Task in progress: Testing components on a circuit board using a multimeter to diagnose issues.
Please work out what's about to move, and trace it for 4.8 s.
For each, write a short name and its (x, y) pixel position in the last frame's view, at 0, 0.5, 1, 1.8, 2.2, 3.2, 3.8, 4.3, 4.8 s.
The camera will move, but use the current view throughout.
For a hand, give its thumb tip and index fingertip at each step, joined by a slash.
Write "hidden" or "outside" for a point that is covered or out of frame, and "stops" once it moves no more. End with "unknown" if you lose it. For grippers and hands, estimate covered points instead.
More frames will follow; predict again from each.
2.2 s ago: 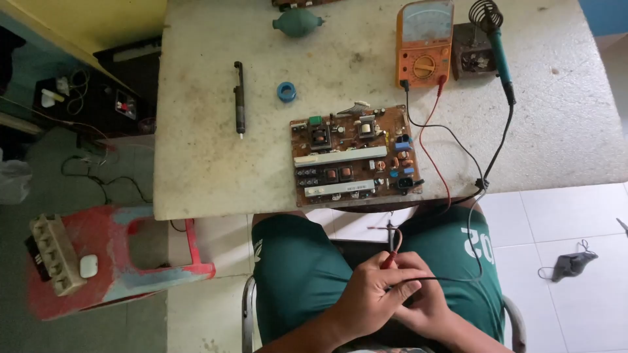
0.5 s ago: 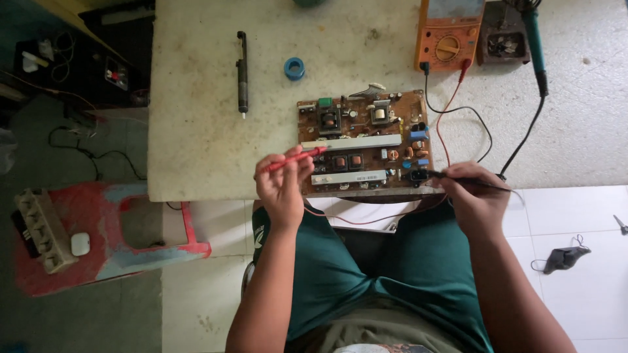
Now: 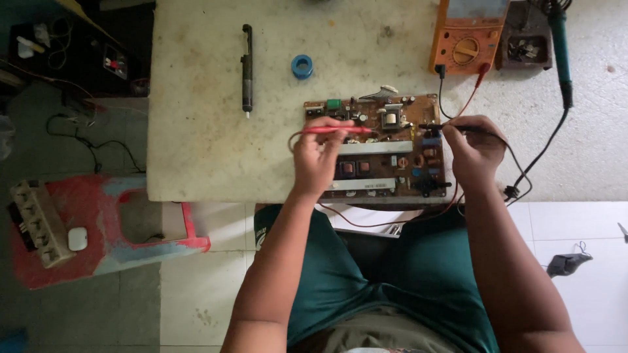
red multimeter probe: (339, 129) (355, 120) (374, 112) (394, 105) stops
left hand: (345, 132)/(340, 126) (368, 123)/(355, 116) (389, 115)/(379, 107) (405, 108)/(401, 104) stops

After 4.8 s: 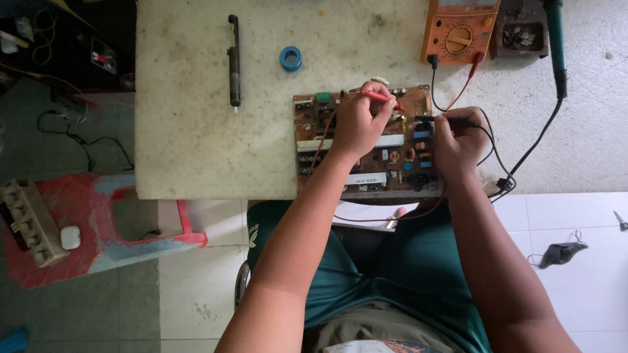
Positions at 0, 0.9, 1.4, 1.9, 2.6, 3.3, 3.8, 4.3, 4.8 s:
right hand: (439, 116)/(445, 117) (440, 116)/(446, 118) (439, 116)/(445, 117) (440, 116)/(444, 118) (438, 116)/(443, 117) (441, 119)/(442, 119) (452, 112)/(457, 109) (446, 108)/(448, 105) (444, 106)/(447, 102)

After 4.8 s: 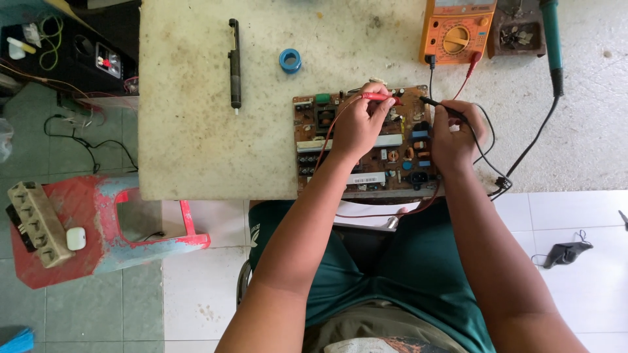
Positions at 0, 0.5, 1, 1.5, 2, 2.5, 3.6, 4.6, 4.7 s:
right hand: (441, 106)/(444, 101) (441, 106)/(444, 102) (442, 106)/(445, 102) (442, 106)/(445, 102) (442, 106)/(445, 103) (456, 103)/(459, 103) (455, 102)/(454, 104) stops

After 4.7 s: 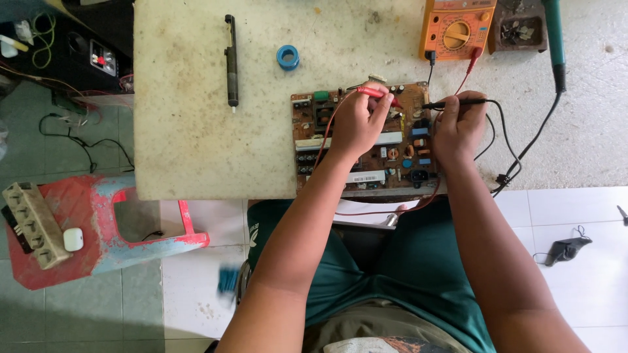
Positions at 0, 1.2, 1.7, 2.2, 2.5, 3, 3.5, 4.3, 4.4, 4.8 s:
right hand: (456, 100)/(455, 102) (455, 99)/(456, 101) (456, 99)/(456, 101) (456, 97)/(456, 99) (459, 97)/(456, 101) (456, 100)/(455, 100) (460, 103)/(456, 106) (468, 103)/(462, 106) stops

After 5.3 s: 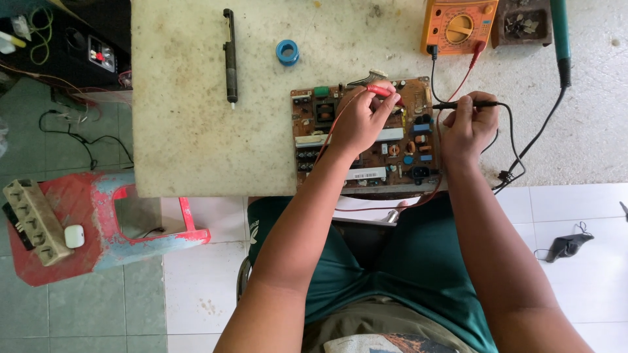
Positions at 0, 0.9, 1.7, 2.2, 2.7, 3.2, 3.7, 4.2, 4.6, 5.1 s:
red multimeter probe: (385, 93) (392, 100) (392, 99) (392, 100) (392, 100) (392, 100) (392, 100) (353, 141) (350, 147) (351, 146)
left hand: (397, 94)/(395, 91) (405, 100)/(405, 96) (404, 101)/(405, 95) (404, 101)/(405, 96) (404, 101)/(406, 95) (403, 102)/(407, 96) (402, 100)/(406, 97) (368, 142)/(369, 139) (364, 152)/(364, 151) (365, 151)/(366, 149)
right hand: (470, 98)/(464, 101) (468, 97)/(463, 100) (467, 97)/(463, 100) (454, 98)/(450, 102) stops

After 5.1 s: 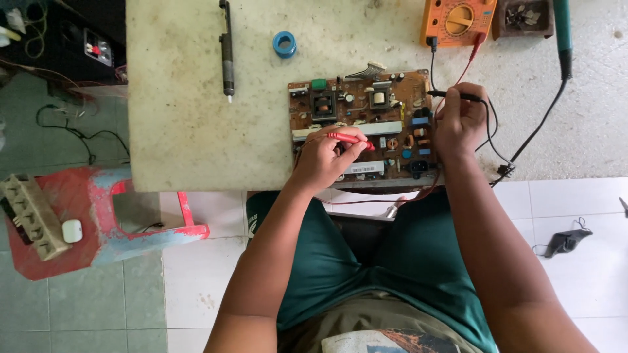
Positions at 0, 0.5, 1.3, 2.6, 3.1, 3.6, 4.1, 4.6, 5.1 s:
black multimeter probe: (455, 95) (454, 95) (471, 121) (423, 204) (423, 202) stops
right hand: (453, 90)/(449, 91) (452, 90)/(449, 90) (477, 115)/(478, 119) (419, 201)/(418, 200) (418, 198)/(418, 198) (421, 195)/(422, 196) stops

